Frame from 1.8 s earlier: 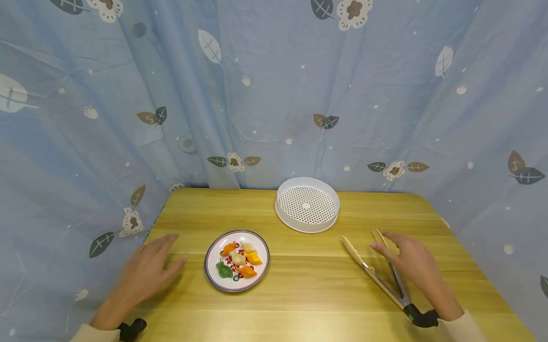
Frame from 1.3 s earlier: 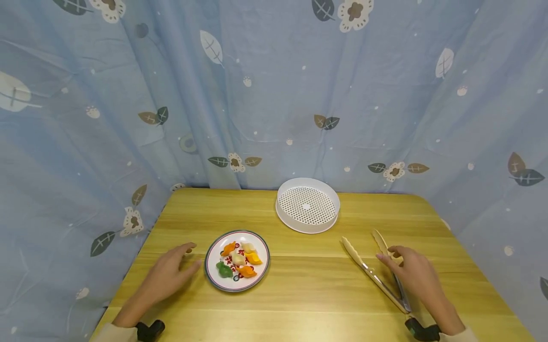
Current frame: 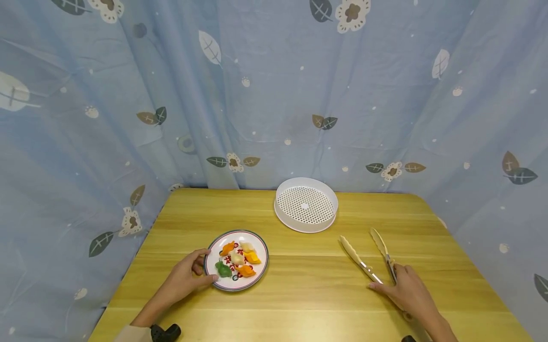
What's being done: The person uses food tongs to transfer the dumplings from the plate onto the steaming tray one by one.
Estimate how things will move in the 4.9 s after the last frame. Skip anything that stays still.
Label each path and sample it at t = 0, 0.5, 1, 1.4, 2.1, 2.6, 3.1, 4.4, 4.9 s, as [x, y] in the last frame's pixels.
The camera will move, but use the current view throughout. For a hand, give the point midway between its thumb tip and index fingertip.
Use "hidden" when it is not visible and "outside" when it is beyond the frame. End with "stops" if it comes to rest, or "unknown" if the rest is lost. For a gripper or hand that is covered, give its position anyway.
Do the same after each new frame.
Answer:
metal food tongs with cream tips: [379, 269] [379, 268] [378, 259] [375, 256] [362, 248] [348, 245] [335, 244] [293, 253] [287, 253]
right hand: [381, 275] [381, 272] [379, 268] [376, 265] [363, 257] [349, 257] [334, 250] [295, 260] [289, 260]

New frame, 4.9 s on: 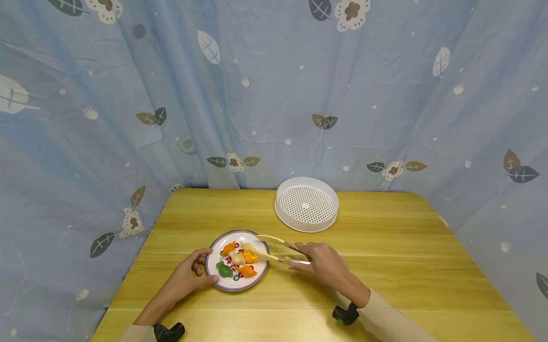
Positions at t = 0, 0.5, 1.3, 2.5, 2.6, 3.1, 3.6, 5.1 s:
metal food tongs with cream tips: [288, 253] [281, 251] [281, 249] [312, 220] [316, 218] [327, 208] [331, 203] [331, 202]
pale white dumpling: [247, 247] [247, 247] [247, 242] [279, 203] [283, 201] [299, 191] [309, 191] [310, 193]
right hand: [290, 260] [284, 257] [284, 255] [311, 224] [316, 222] [328, 213] [334, 214] [333, 210]

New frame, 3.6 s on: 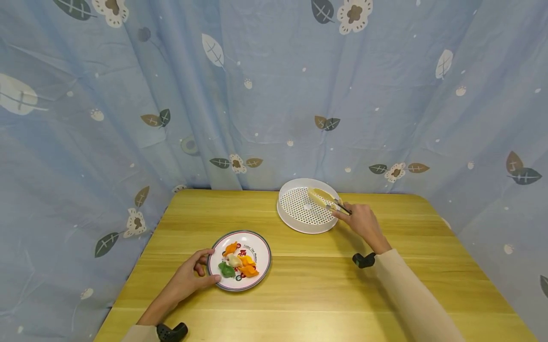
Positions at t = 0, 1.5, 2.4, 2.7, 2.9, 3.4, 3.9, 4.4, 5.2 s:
metal food tongs with cream tips: [333, 204] [333, 203] [322, 214] [315, 220] [310, 226] [299, 246] [294, 261] [291, 265] [279, 263]
right hand: [336, 215] [335, 211] [322, 218] [316, 225] [312, 232] [301, 256] [295, 269] [291, 271] [285, 268]

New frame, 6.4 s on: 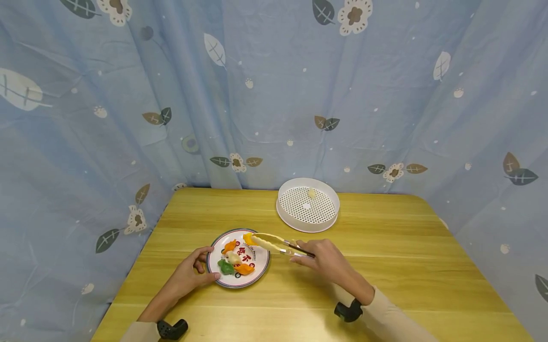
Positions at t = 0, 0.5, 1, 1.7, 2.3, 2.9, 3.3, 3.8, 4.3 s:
metal food tongs with cream tips: [289, 248] [289, 248] [299, 229] [322, 207] [324, 200] [323, 201] [322, 205] [322, 208] [316, 216]
yellow dumpling: [249, 239] [250, 240] [263, 217] [294, 194] [301, 190] [301, 191] stops
right hand: [290, 253] [291, 253] [302, 233] [322, 211] [323, 207] [322, 208] [322, 210] [322, 211] [315, 219]

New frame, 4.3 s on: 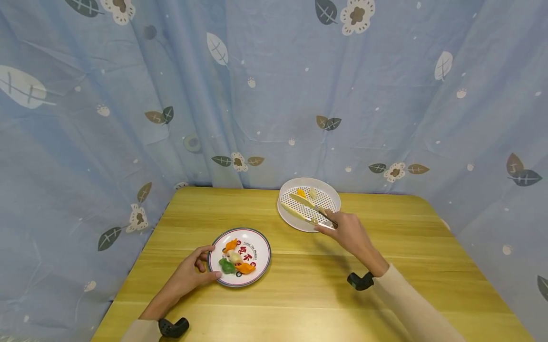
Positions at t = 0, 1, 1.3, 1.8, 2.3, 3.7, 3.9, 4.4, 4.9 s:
metal food tongs with cream tips: [317, 216] [300, 248] [296, 257] [290, 270] [286, 270] [292, 260] [295, 256] [301, 246] [307, 235]
orange dumpling: [245, 268] [245, 268] [245, 268] [245, 268] [245, 268] [256, 252] [257, 246] [266, 234] [273, 221]
right hand: [317, 219] [301, 258] [296, 266] [289, 274] [286, 275] [295, 263] [297, 259] [304, 250] [309, 238]

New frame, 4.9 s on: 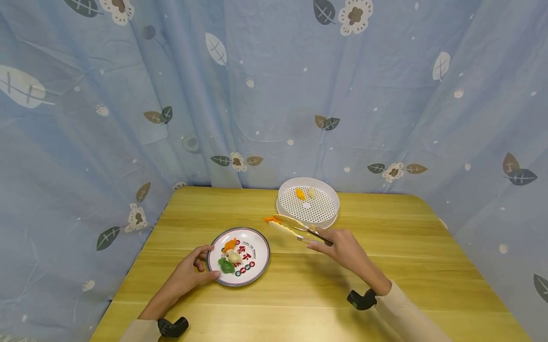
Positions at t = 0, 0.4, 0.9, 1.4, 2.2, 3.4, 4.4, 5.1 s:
metal food tongs with cream tips: [306, 235] [313, 225] [318, 216] [324, 211] [318, 205] [316, 205] [309, 217] [294, 235]
orange dumpling: [272, 220] [279, 210] [288, 200] [298, 195] stops
right hand: [307, 237] [312, 229] [319, 220] [325, 214] [316, 210] [314, 209] [309, 221] [299, 248]

